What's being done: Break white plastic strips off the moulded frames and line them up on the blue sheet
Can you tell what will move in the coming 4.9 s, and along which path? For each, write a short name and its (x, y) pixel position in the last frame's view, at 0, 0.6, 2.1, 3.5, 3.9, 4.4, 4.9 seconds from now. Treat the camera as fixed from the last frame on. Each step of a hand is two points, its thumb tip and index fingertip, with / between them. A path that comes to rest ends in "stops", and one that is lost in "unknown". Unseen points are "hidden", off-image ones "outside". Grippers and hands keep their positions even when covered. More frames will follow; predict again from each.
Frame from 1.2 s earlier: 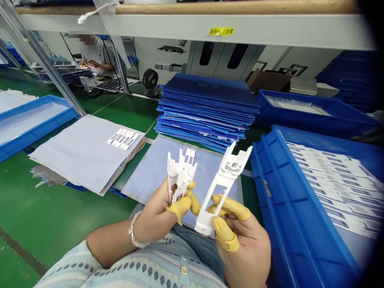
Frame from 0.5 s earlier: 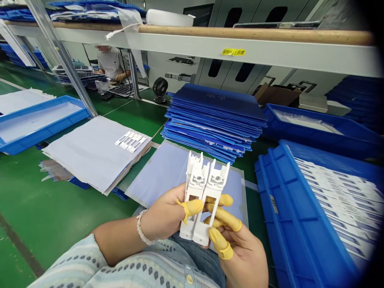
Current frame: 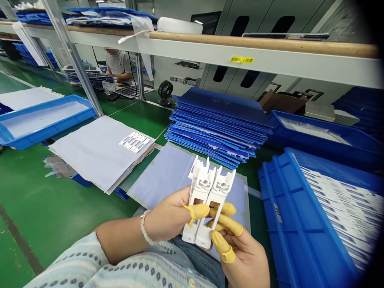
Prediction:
white plastic slotted strip: (215, 208) (218, 191) (209, 190) (203, 171) stops
white plastic slotted strip: (199, 203) (180, 178) (180, 172) (191, 164) stops
white plastic slotted strip: (193, 194) (178, 177) (178, 177) (192, 172) (193, 166) (187, 185) (185, 197)
left hand: (211, 209)/(222, 199) (179, 174)/(185, 173) (173, 185)/(176, 179) (184, 175)/(187, 173) (193, 156)/(205, 165) (189, 184)/(193, 181) (192, 198)/(190, 191)
right hand: (209, 231)/(212, 214) (216, 195)/(213, 194) (208, 203)/(207, 195) (201, 182)/(201, 176) (199, 183)/(194, 184) (346, 249)/(330, 226) (356, 252)/(320, 212)

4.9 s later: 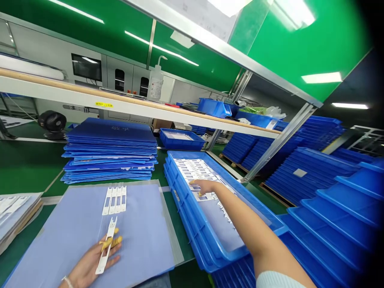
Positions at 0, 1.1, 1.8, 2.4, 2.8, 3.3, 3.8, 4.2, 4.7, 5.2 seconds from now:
white plastic slotted strip: (107, 245) (106, 247) (120, 230) (95, 232) (97, 237) (72, 245) (65, 248) (64, 249) (48, 264) (45, 269)
white plastic slotted strip: hidden hidden (198, 192) (107, 217) (106, 228) (84, 237) (79, 239) (79, 240) (66, 254) (62, 261)
white plastic slotted strip: hidden hidden (199, 192) (111, 213) (113, 220) (95, 234) (92, 234) (92, 235) (83, 246) (81, 253)
white plastic slotted strip: hidden hidden (200, 192) (117, 208) (118, 214) (107, 223) (119, 222) (111, 228) (105, 238) (107, 242)
left hand: (114, 240)/(114, 232) (113, 241)/(113, 233) (125, 227)/(125, 212) (102, 227)/(108, 217) (106, 229)/(112, 219) (83, 238)/(94, 219) (72, 241)/(82, 227) (68, 245)/(95, 218) (53, 258)/(97, 220) (46, 274)/(94, 230)
right hand: (202, 197)/(189, 184) (205, 199)/(198, 191) (199, 195)/(194, 187) (117, 223)/(120, 213) (114, 231)/(118, 220) (118, 254)/(112, 238) (127, 258)/(122, 250) (124, 276)/(118, 266) outside/(121, 247) (124, 283)/(120, 264)

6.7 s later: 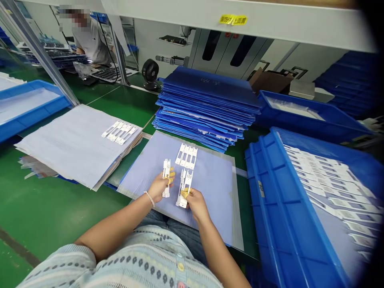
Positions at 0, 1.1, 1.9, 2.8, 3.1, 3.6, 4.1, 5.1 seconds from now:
white plastic slotted strip: (166, 178) (163, 158) hidden (178, 159) (178, 159) (175, 167) (181, 179) (186, 187)
white plastic slotted strip: (168, 179) (164, 160) hidden (179, 160) (179, 160) (176, 168) (189, 180) (203, 191)
white plastic slotted strip: (182, 186) (166, 155) hidden (177, 150) (177, 150) (176, 153) stops
white plastic slotted strip: (187, 188) (201, 179) (207, 173) (199, 159) (198, 159) (199, 157) (199, 157) hidden
left hand: (174, 180)/(173, 171) (161, 166)/(162, 161) unknown
right hand: (180, 191)/(182, 193) (206, 187)/(204, 181) (207, 186)/(203, 179) (197, 170)/(197, 163) (197, 170)/(197, 164) (190, 173)/(190, 165) (188, 203)/(190, 190) (197, 233)/(200, 203)

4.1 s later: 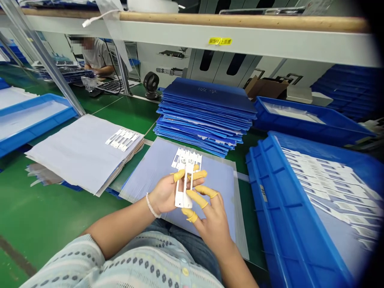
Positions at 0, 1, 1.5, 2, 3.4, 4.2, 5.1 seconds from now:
white plastic slotted strip: (181, 182) (184, 189) (186, 188) (187, 181) (186, 196) (186, 199) (169, 145)
white plastic slotted strip: (188, 183) (200, 192) (199, 189) (198, 184) (203, 199) (206, 200) (210, 165)
left hand: (185, 170)/(199, 171) (191, 195)/(213, 175) (195, 198)/(210, 176) (197, 197)/(206, 171) (190, 223)/(218, 183) (189, 227)/(215, 191) (169, 152)/(169, 149)
right hand: (188, 206)/(189, 193) (195, 233)/(198, 204) (188, 229)/(195, 199) (188, 215)/(194, 197) (199, 244)/(204, 218) (198, 236)/(194, 223) (211, 178)/(208, 170)

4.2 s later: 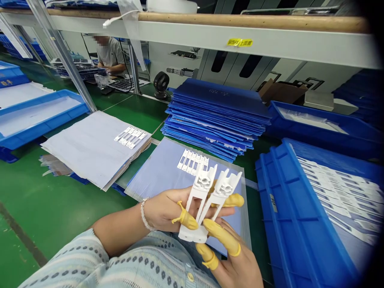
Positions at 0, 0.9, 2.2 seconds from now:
white plastic slotted strip: (196, 202) (176, 145) (177, 156)
white plastic slotted strip: (216, 204) (217, 168) (217, 175)
left hand: (199, 230)/(227, 196) (175, 152)/(175, 150) (172, 164)/(176, 160)
right hand: (206, 240)/(202, 226) (217, 182)/(214, 173) (215, 184)/(215, 178)

